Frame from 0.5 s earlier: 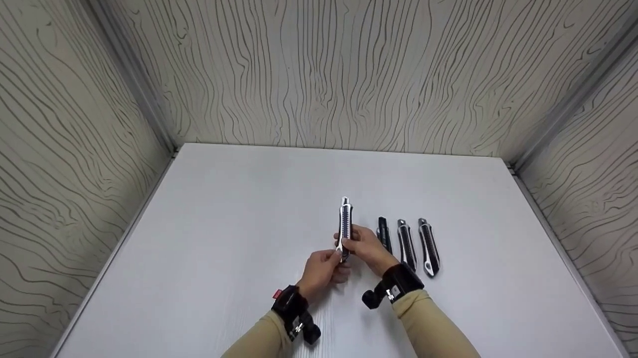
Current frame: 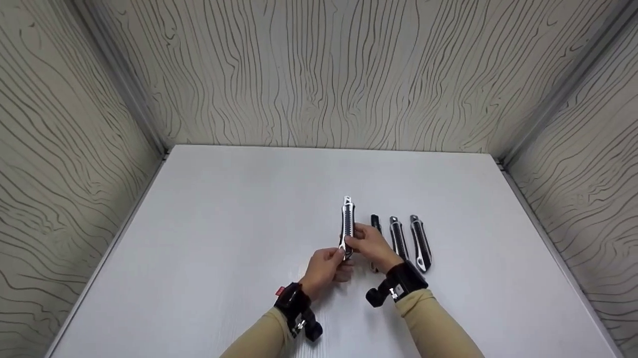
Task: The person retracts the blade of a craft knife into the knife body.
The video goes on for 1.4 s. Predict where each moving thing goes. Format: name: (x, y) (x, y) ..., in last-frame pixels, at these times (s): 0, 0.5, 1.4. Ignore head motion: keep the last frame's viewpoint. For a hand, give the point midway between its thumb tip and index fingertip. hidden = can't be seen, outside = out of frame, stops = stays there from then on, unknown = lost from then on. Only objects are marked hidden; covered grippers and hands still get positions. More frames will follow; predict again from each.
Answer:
silver and black craft knife: (347, 226) (354, 232) (349, 240)
left hand: (355, 262) (362, 269) (340, 262)
right hand: (354, 241) (359, 247) (355, 255)

